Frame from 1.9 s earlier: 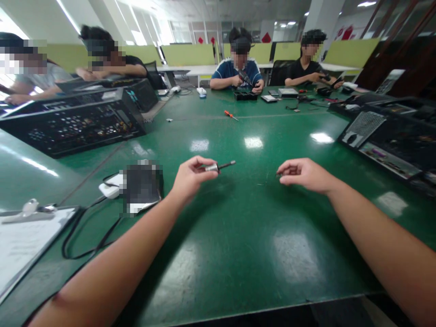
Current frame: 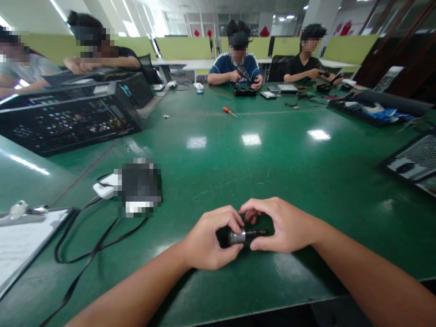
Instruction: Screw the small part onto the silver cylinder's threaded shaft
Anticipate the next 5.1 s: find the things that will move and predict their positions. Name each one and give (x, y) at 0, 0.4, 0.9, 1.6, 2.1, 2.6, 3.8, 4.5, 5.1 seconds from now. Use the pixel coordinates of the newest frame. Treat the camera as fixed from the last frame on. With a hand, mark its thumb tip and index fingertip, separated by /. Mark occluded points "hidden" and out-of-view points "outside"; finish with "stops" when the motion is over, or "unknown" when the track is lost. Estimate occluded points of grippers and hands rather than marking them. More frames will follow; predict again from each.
silver cylinder with dark shaft: (240, 237) (234, 227) (234, 228) (235, 228) (234, 227) stops
small dark coil spring: (254, 233) (246, 223) (246, 224) (248, 223) (247, 222) (250, 222) (257, 219) (261, 217) (265, 215)
left hand: (241, 249)/(239, 242) (235, 236)/(230, 231) (237, 237)/(230, 231) (237, 236)/(231, 231) (235, 234)/(230, 230) stops
right hand: (253, 251)/(242, 222) (247, 232)/(245, 224) (247, 233)/(244, 226) (245, 232)/(244, 227) (249, 230)/(247, 225) (250, 229)/(249, 225) (256, 227)/(255, 224) (259, 225)/(258, 222) (261, 224)/(261, 220)

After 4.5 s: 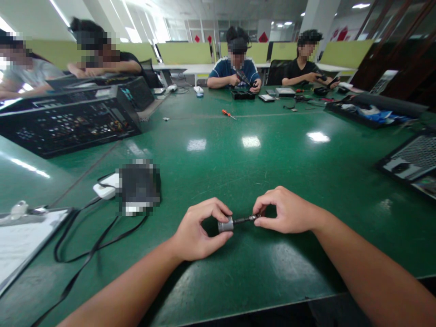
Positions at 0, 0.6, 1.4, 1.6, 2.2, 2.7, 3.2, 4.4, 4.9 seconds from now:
silver cylinder with dark shaft: (230, 224) (230, 224) (228, 231) (223, 209) (229, 144) (234, 147) (244, 197) (233, 230) (232, 231)
small dark coil spring: (258, 216) (263, 215) (275, 218) (285, 209) (249, 140) (241, 147) (253, 196) (245, 226) (244, 227)
left hand: (231, 231)/(226, 227) (231, 231)/(225, 227) (229, 243)/(226, 236) (224, 214)/(218, 206) (230, 141)/(226, 140) (238, 151)/(232, 144) (247, 209)/(237, 205) (237, 243)/(236, 228) (235, 242)/(236, 227)
right hand: (256, 224)/(256, 221) (259, 223)/(258, 220) (278, 228)/(275, 224) (290, 216)/(283, 207) (248, 137)/(250, 138) (237, 142)/(241, 143) (255, 163)/(254, 156) (243, 234)/(243, 228) (244, 233)/(245, 228)

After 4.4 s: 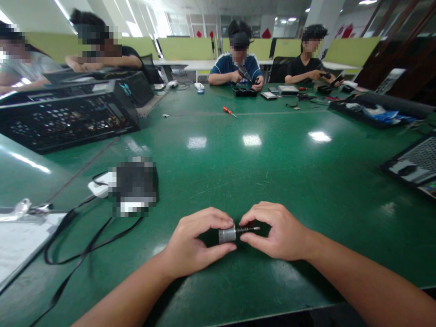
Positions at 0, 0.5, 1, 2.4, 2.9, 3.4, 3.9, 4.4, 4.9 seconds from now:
silver cylinder with dark shaft: (232, 234) (231, 235) (231, 235) (227, 235) (227, 235) (226, 233) (219, 223) (225, 148) (227, 144)
small dark coil spring: (245, 230) (243, 230) (244, 230) (242, 231) (244, 230) (245, 228) (259, 209) (259, 149) (245, 142)
left hand: (236, 248)/(235, 232) (234, 246)/(235, 231) (234, 245)/(233, 231) (230, 242)/(230, 236) (230, 241)/(231, 235) (229, 241)/(229, 234) (223, 232)/(220, 224) (228, 152)/(225, 145) (230, 146)/(229, 140)
right hand: (242, 238)/(242, 231) (243, 237)/(244, 232) (244, 237)/(245, 231) (249, 237)/(251, 232) (251, 234)/(253, 231) (253, 234)/(254, 231) (259, 216)/(255, 213) (255, 150)/(256, 147) (244, 144)/(242, 141)

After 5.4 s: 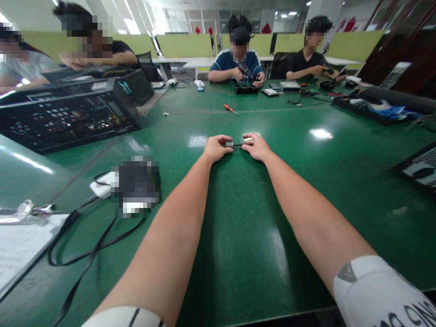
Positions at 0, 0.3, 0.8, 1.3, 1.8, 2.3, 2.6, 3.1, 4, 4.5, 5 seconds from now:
silver cylinder with dark shaft: (231, 144) (228, 145) (236, 149) (252, 240) (240, 219) (242, 224) stops
small dark coil spring: (242, 144) (238, 144) (244, 149) (267, 243) (253, 218) (255, 222) (255, 223) (256, 224) (257, 223) stops
left hand: (233, 151)/(232, 141) (233, 153)/(231, 141) (242, 155)/(236, 146) (257, 255)/(252, 231) (246, 234)/(238, 215) (248, 237)/(242, 220) stops
right hand: (242, 147)/(240, 138) (238, 148)/(238, 135) (243, 143)/(245, 136) (260, 216)/(250, 194) (255, 230)/(252, 222) (253, 230)/(251, 224) (253, 232)/(252, 226) (253, 231)/(251, 226) (257, 229)/(255, 225) (258, 229)/(257, 225) (260, 228)/(259, 224)

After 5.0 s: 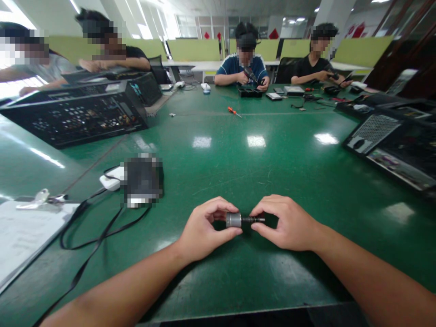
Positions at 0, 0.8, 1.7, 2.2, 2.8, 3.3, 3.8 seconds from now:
silver cylinder with dark shaft: (238, 220) (238, 220) (236, 219) (236, 218) (235, 219) (212, 142) (233, 138)
small dark coil spring: (254, 220) (257, 219) (260, 217) (262, 216) (273, 211) (272, 155) (253, 135)
left hand: (241, 231)/(237, 216) (242, 232)/(237, 217) (240, 230)/(235, 216) (239, 230)/(234, 217) (239, 230)/(233, 218) (219, 144)/(212, 140) (235, 136)/(233, 133)
right hand: (254, 225)/(253, 221) (257, 226)/(256, 223) (260, 223)/(259, 221) (260, 222)/(260, 220) (273, 217)/(271, 215) (266, 151)/(270, 148) (252, 136)/(254, 132)

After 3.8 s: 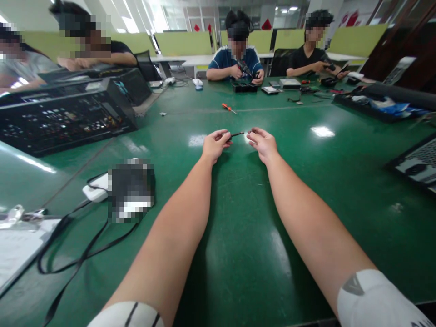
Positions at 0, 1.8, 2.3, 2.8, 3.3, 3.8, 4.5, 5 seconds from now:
silver cylinder with dark shaft: (229, 136) (231, 213) (229, 204) (237, 210) (234, 206) stops
small dark coil spring: (250, 133) (243, 211) (241, 201) (250, 208) (246, 204) stops
left hand: (230, 134)/(229, 131) (237, 222)/(230, 213) (234, 212)/(224, 203) (241, 220)/(232, 212) (238, 215)/(233, 207) (238, 216)/(233, 209) stops
right hand: (248, 133)/(251, 129) (241, 274)/(232, 246) unknown

